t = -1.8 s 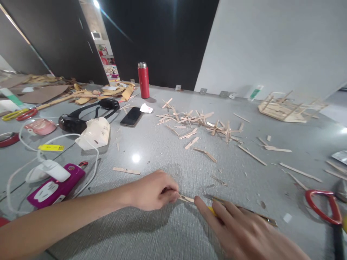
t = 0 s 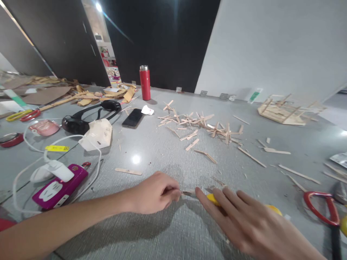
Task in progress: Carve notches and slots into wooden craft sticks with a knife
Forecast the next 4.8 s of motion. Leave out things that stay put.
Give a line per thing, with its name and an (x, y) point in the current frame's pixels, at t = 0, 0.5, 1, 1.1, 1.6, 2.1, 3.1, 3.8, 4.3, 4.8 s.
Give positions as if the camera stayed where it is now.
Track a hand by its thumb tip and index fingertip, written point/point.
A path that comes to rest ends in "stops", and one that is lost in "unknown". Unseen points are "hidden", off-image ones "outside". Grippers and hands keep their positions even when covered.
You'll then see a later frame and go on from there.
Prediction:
slotted wooden craft stick: (184, 196) (191, 179) (196, 189) (193, 188) (190, 207) (192, 210) (200, 211) (200, 217) (200, 219) (201, 216)
yellow utility knife: (236, 203) (255, 203) (267, 188) (267, 194) stops
slim gold and black craft knife: (242, 210) (242, 210) (242, 210) (246, 209) (240, 204) (239, 211) (235, 228) (229, 240) (225, 249) (228, 245)
left hand: (181, 193)/(172, 207) (186, 182)/(185, 199) (194, 190)/(193, 207) (190, 190)/(185, 207) (187, 204)/(190, 207) (188, 209)/(181, 215) (200, 210)/(202, 226) (200, 216)/(197, 232) (199, 218)/(195, 233) (199, 217)/(194, 230)
right hand: (229, 205)/(199, 191) (251, 207)/(235, 181) (250, 198)/(246, 194) (245, 207)/(242, 206) (237, 208)/(231, 202) unknown

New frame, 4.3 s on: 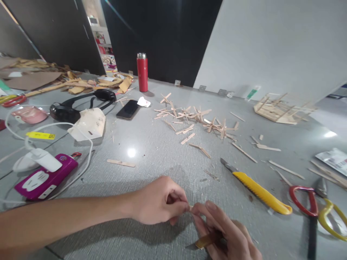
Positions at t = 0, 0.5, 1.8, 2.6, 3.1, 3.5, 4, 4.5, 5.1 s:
slotted wooden craft stick: (191, 209) (192, 207) (185, 205) (185, 199) (186, 199) (187, 199) (188, 199) (189, 200) (186, 198)
slim gold and black craft knife: (214, 239) (217, 235) (223, 222) (226, 224) (232, 233) (232, 233) (234, 228) (239, 228) (230, 227)
left hand: (190, 209)/(185, 223) (191, 208)/(184, 220) (177, 198)/(166, 211) (183, 195)/(174, 210) (182, 197)/(172, 211) (185, 198)/(173, 212) (186, 197)/(175, 212) (188, 198)/(173, 215) (185, 195)/(172, 211)
right hand: (209, 222)/(209, 201) (207, 220)/(206, 203) (212, 220)/(194, 201) (218, 221)/(194, 198) (218, 226)/(195, 198) (225, 229)/(198, 197) (224, 224)/(201, 196) (219, 226)/(200, 205) (219, 219)/(198, 195)

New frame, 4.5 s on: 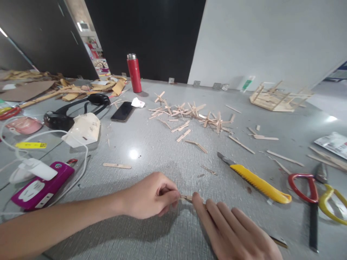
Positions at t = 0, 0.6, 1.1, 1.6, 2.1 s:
slim gold and black craft knife: (234, 221) (228, 220) (224, 221) (225, 220) (232, 220)
right hand: (216, 220)/(197, 200) (217, 214)/(196, 191) (222, 222)/(193, 192) (226, 228)/(195, 192) (224, 222)/(195, 192)

